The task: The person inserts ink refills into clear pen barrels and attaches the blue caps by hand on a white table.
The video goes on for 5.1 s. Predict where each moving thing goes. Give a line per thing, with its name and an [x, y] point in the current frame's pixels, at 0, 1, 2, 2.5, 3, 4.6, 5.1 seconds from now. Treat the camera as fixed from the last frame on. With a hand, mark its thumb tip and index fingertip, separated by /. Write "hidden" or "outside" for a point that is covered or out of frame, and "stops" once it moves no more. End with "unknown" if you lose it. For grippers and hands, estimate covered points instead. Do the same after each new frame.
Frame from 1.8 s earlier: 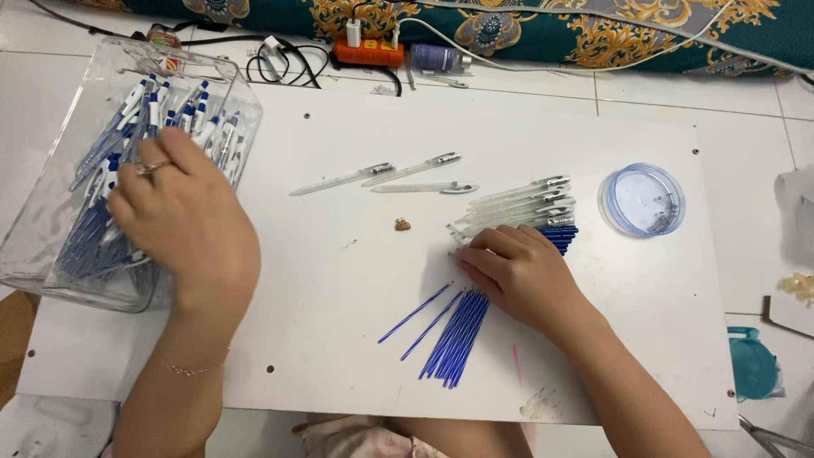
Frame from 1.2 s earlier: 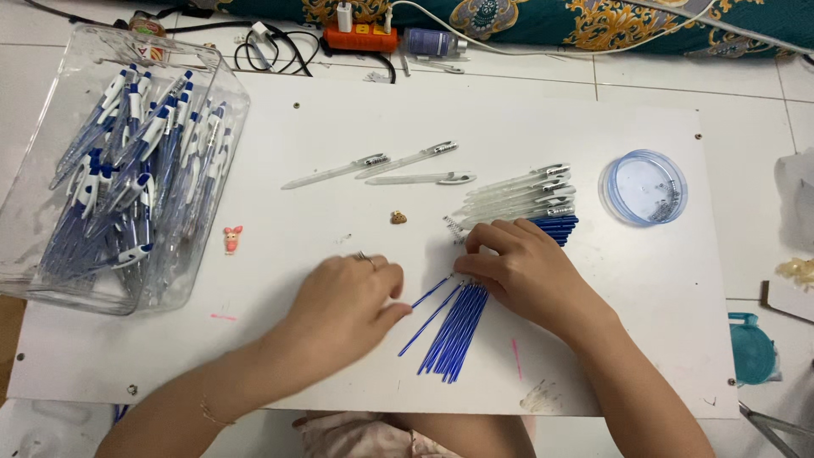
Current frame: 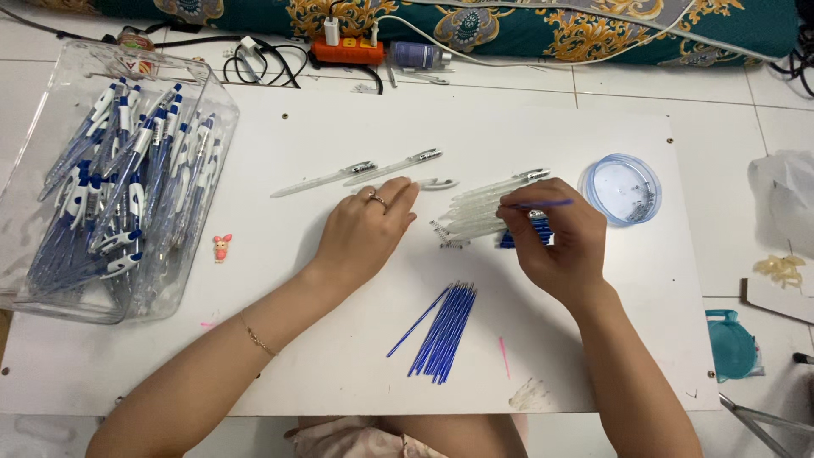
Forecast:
clear pen barrel with white clip: [420, 186] [431, 235] [415, 237] [420, 239] [419, 235] [387, 210] hidden
blue ink refill: [537, 204] [521, 217] hidden hidden hidden hidden hidden
blue pen cap: hidden hidden [529, 254] [511, 247] [480, 233] [439, 208] hidden
left hand: [408, 211]/[411, 192] [432, 242]/[426, 234] [416, 239]/[413, 235] [412, 238]/[415, 233] [413, 233]/[412, 228] [368, 202]/[373, 197] [129, 202]/[64, 165]
right hand: [505, 204]/[504, 205] [470, 234]/[467, 216] [536, 273]/[536, 265] [508, 257]/[504, 247] [501, 235]/[495, 234] [536, 306]/[542, 289] unknown

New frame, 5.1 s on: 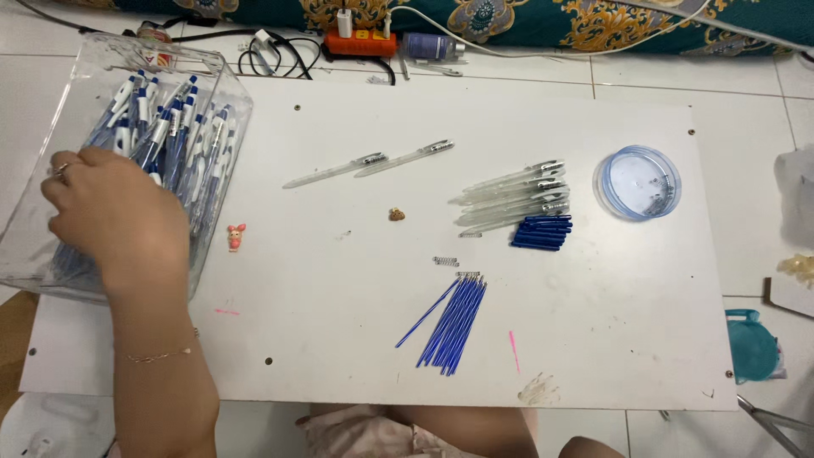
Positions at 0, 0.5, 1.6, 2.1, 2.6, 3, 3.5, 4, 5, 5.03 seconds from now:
clear pen barrel with white clip: [336, 170] [342, 171] [432, 302] [429, 299] [430, 296] [434, 265] [437, 265] [434, 267] [443, 261] [442, 261]
blue ink refill: [426, 313] [426, 313] [426, 313] [437, 282] [439, 280] [434, 273] [546, 238] hidden hidden hidden
blue pen cap: hidden hidden hidden hidden hidden hidden hidden [531, 242] [487, 261] [487, 260]
left hand: [144, 192]/[84, 155] [330, 182]/[335, 163] [428, 309]/[428, 292] [422, 299]/[408, 287] [427, 301]/[408, 285] [439, 281]/[437, 257] [436, 272]/[444, 262] [432, 271]/[447, 264] [432, 253]/[444, 246] [433, 256]/[447, 246]

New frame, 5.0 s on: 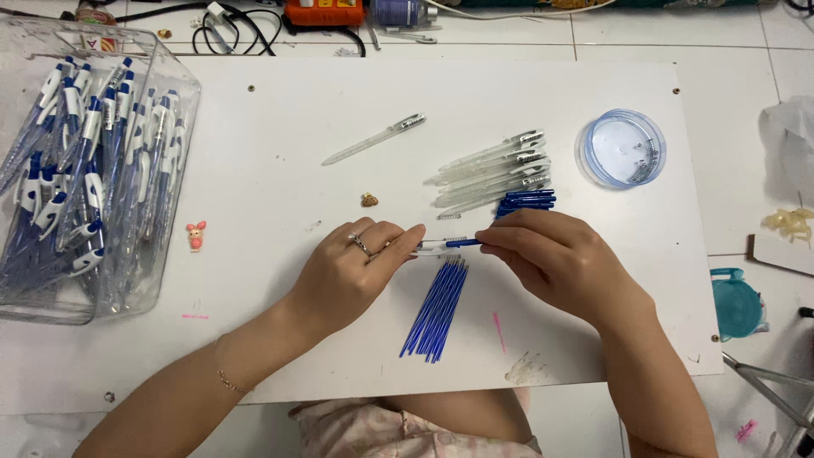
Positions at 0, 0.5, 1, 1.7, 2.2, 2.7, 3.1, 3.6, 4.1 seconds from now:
clear pen barrel with white clip: [417, 248] [413, 245] [429, 256] [167, 110] hidden hidden hidden hidden hidden
blue pen cap: [466, 243] [473, 241] [456, 256] [216, 83] hidden hidden hidden hidden hidden
left hand: [409, 242]/[422, 230] [402, 236]/[418, 226] [417, 249]/[428, 244] [173, 130]/[166, 128] [92, 192]/[44, 164] [408, 285]/[407, 273] [420, 279]/[446, 256] [430, 274]/[436, 268] [434, 275]/[444, 273]
right hand: [494, 244]/[483, 236] [497, 236]/[488, 236] [465, 256]/[456, 254] [590, 439]/[562, 397] unknown

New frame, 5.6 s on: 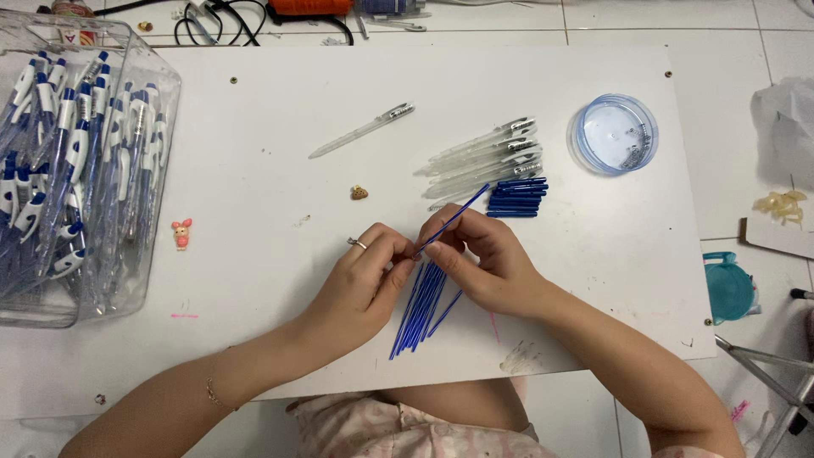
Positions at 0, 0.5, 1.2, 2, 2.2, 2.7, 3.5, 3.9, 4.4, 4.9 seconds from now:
clear pen barrel with white clip: [362, 131] [363, 132] [418, 200] [386, 183] [377, 185] [408, 202] [405, 196] [416, 215] [410, 221] hidden
blue ink refill: [453, 219] [501, 186] [569, 158] [428, 118] [380, 159] hidden hidden hidden hidden hidden
blue pen cap: hidden hidden hidden [502, 214] [503, 225] [494, 203] [490, 197] [478, 219] [472, 226] hidden
left hand: [406, 258]/[411, 259] [358, 172]/[354, 141] [371, 206]/[373, 212] [372, 203]/[383, 199] [375, 205]/[382, 199] [383, 210]/[388, 205] [361, 189]/[362, 195] [359, 196]/[376, 202] [345, 193]/[369, 202] [66, 226]/[15, 202]
right hand: [426, 245]/[422, 245] [466, 216]/[461, 214] [518, 183]/[515, 176] [510, 217]/[509, 211] [507, 228]/[505, 223] [506, 224]/[507, 210] [523, 193]/[506, 200] [482, 215]/[478, 218] [475, 235]/[467, 226] [460, 231]/[453, 231]

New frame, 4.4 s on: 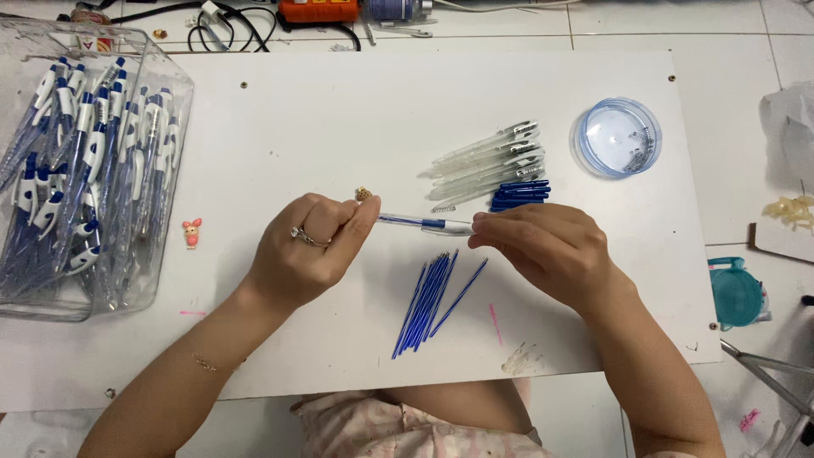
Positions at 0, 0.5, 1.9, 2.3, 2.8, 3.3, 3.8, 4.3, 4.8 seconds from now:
clear pen barrel with white clip: hidden hidden hidden hidden [495, 187] [497, 186] [495, 187] [420, 183] [436, 188]
blue ink refill: hidden hidden hidden [470, 290] [687, 105] [650, 118] [633, 130] [423, 156] hidden
blue pen cap: hidden hidden hidden hidden hidden hidden hidden [512, 217] [508, 242]
small metal spring: [450, 233] [450, 233] hidden hidden [591, 154] [557, 148] hidden hidden hidden
left hand: [350, 195]/[373, 203] [83, 225]/[37, 201] [437, 354]/[447, 324] [441, 177]/[442, 173] [480, 183]/[465, 178] [447, 199]/[455, 206] [455, 200]/[458, 209] [412, 197]/[416, 202] [411, 203]/[420, 196]
right hand: [477, 236]/[469, 228] [463, 234]/[456, 233] [463, 273]/[456, 277] [487, 250]/[485, 253] [618, 138]/[621, 147] [590, 140]/[592, 144] [564, 159]/[560, 150] [531, 228]/[519, 220] [530, 254]/[522, 242]

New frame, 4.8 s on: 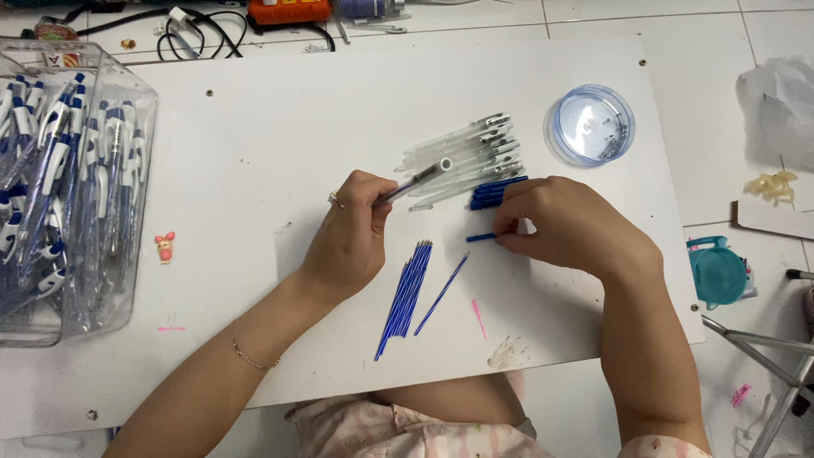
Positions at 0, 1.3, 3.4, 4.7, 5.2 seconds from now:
blue pen cap: [486, 237] [486, 181] hidden hidden hidden
right hand: [508, 247]/[499, 236] [519, 164]/[509, 179] [620, 147]/[607, 129] [603, 130]/[601, 134] [433, 220]/[435, 219]

